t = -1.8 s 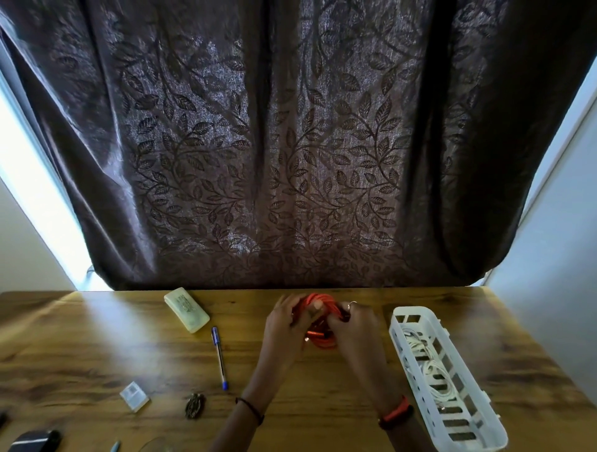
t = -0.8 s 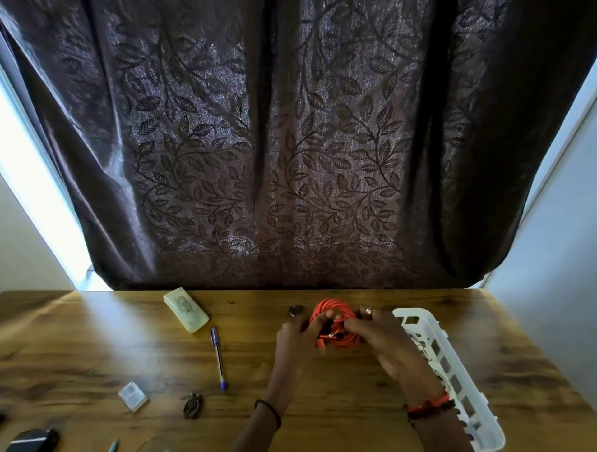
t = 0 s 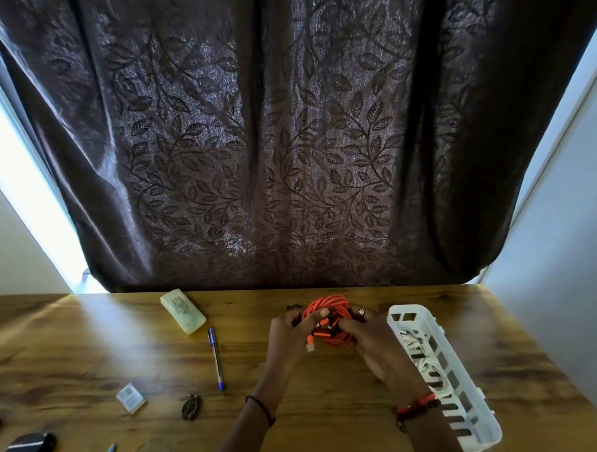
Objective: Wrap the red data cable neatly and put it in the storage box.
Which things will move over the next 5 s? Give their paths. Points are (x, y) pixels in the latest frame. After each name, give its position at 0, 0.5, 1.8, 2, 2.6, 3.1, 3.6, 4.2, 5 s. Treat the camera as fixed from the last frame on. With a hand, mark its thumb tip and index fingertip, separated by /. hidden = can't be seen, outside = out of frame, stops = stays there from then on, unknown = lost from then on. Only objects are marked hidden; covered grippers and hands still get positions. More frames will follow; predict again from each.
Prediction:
coiled red data cable: (329, 320) (338, 323) (329, 326) (323, 325) (323, 321) (322, 325) (315, 327) (298, 345) (294, 364)
left hand: (326, 309)/(319, 328) (307, 307)/(306, 318) (324, 320)/(321, 325) (320, 321)/(321, 317) (324, 317)/(324, 318) (323, 322)/(326, 308) (308, 329)/(332, 293) (305, 331)/(316, 320) (313, 331)/(319, 319)
right hand: (334, 322)/(327, 309) (347, 327)/(339, 313) (334, 326)/(331, 309) (334, 321)/(330, 311) (335, 322)/(331, 313) (332, 339)/(326, 309) (323, 331)/(324, 307) (316, 354)/(316, 329) (318, 374)/(315, 353)

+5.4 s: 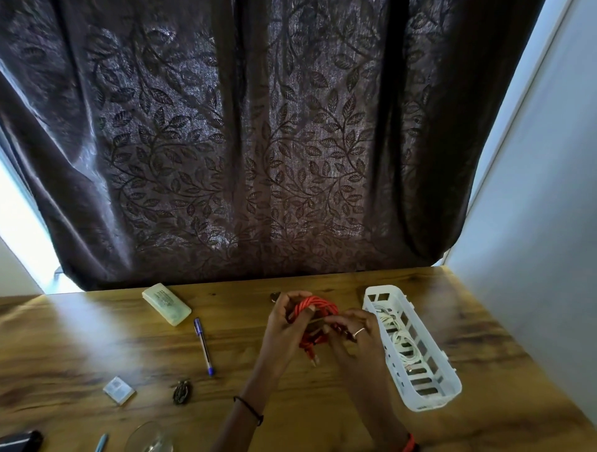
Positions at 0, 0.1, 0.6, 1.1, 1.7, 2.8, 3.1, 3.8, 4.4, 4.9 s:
coiled red data cable: (315, 323) (322, 325) (380, 344) (415, 355) (419, 380) (503, 329) stops
white plastic storage basket: (410, 348) (410, 348) (410, 348) (410, 348) (414, 346) (410, 348) (418, 336) (467, 307) (472, 302) (477, 300)
left hand: (312, 305)/(312, 297) (322, 307)/(318, 300) (367, 331)/(365, 328) (400, 353)/(402, 350) (404, 352)/(390, 345) (404, 354)/(405, 343) (410, 339)/(414, 333) (464, 309)/(464, 306) (475, 310)/(469, 306) (473, 299)/(450, 298)
right hand: (322, 327)/(329, 312) (335, 321)/(351, 302) (385, 334)/(384, 318) (422, 343)/(404, 330) (418, 362)/(401, 355) (434, 347)/(425, 346) (446, 335)/(438, 336) (496, 306)/(489, 314) (487, 297)/(480, 291) (494, 303)/(483, 296)

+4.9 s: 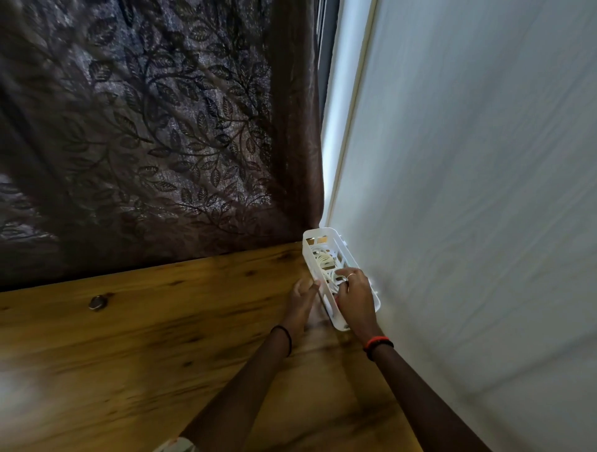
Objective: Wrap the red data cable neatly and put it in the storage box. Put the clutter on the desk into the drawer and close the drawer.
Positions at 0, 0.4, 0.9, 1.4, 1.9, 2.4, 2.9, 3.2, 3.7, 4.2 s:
left hand: (323, 280)/(309, 278) (241, 312)/(233, 299) (68, 423)/(74, 403) outside outside outside outside outside outside outside
right hand: (345, 282)/(336, 275) (279, 303)/(274, 289) (162, 400)/(148, 383) outside outside outside outside outside outside outside

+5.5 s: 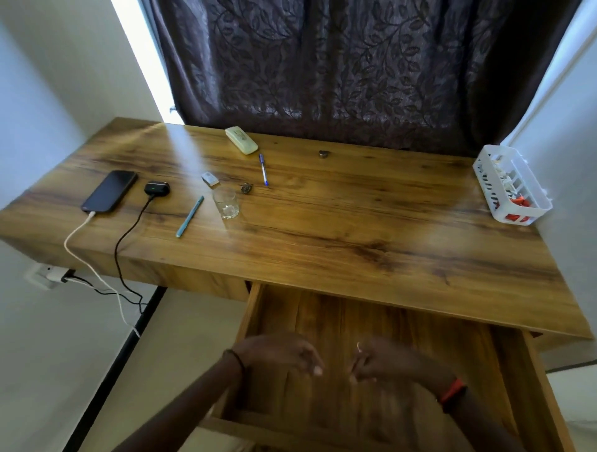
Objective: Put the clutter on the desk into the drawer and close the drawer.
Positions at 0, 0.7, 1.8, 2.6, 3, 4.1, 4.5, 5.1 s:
teal pen: (189, 216) (185, 213) (239, 239) (278, 335) stops
small clear glass: (227, 203) (227, 203) (273, 245) (313, 332) (311, 333) (309, 338) stops
left hand: (317, 358)/(321, 354) (194, 224)/(184, 219) (242, 235)/(241, 246) (279, 332)/(277, 328) (279, 324)/(274, 319) (205, 189)/(210, 194) (214, 179)/(212, 162) (212, 183)/(209, 173)
right hand: (350, 368)/(347, 370) (240, 214)/(253, 195) (259, 254)/(279, 231) (297, 347)/(316, 316) (300, 348)/(317, 320) (281, 222)/(285, 222) (259, 191)/(245, 175) (247, 196)/(249, 192)

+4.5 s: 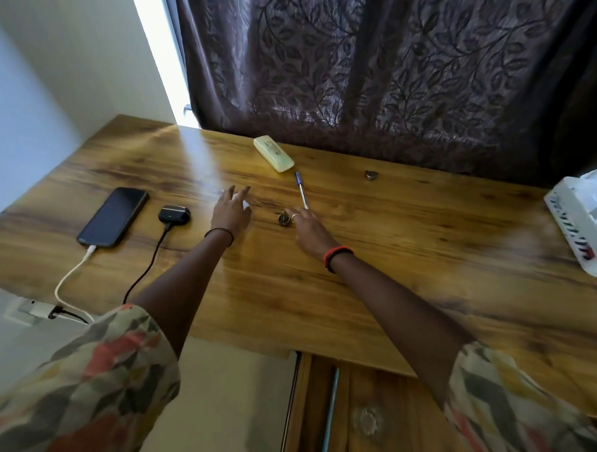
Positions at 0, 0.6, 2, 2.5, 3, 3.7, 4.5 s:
small white box: (242, 202) hidden (405, 427) stops
dark metal trinket: (285, 219) (288, 228) (444, 431) (432, 422) (434, 414) (426, 425) (426, 425)
left hand: (249, 209)/(247, 186) (245, 211)/(241, 197) (412, 435)/(411, 402) (426, 405)/(416, 377) (328, 268)/(324, 260) (297, 200)/(294, 204) (307, 198)/(301, 201)
right hand: (307, 229)/(290, 207) (291, 232)/(292, 226) (453, 449)/(457, 430) (443, 440)/(448, 431) (439, 425)/(440, 421) (388, 227)/(386, 228) (372, 189)/(363, 177)

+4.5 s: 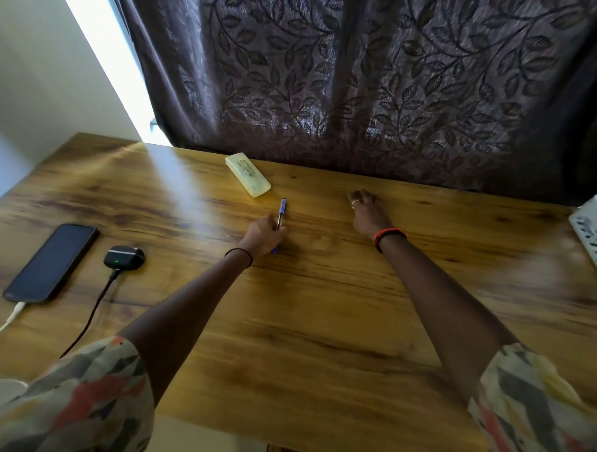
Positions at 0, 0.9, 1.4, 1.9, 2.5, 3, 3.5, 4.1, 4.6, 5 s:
blue capped ballpoint pen: (279, 225) (363, 328) outside outside outside outside outside hidden hidden hidden
small shiny metal object: hidden (456, 373) outside outside outside outside outside hidden hidden hidden
cream rectangular case: (248, 174) (248, 174) (248, 174) (248, 174) (248, 174) (248, 174) (248, 174) (246, 173) (249, 173) (271, 201)
left hand: (285, 227)/(278, 230) (369, 353)/(367, 348) outside outside outside outside (282, 268)/(292, 280) (262, 196)/(253, 172) (268, 193)/(268, 189) (287, 229)/(289, 217)
right hand: (364, 213)/(353, 198) (436, 378)/(451, 362) outside outside outside outside (479, 439)/(488, 446) (352, 297)/(355, 281) (351, 300)/(350, 295) (352, 308)/(355, 292)

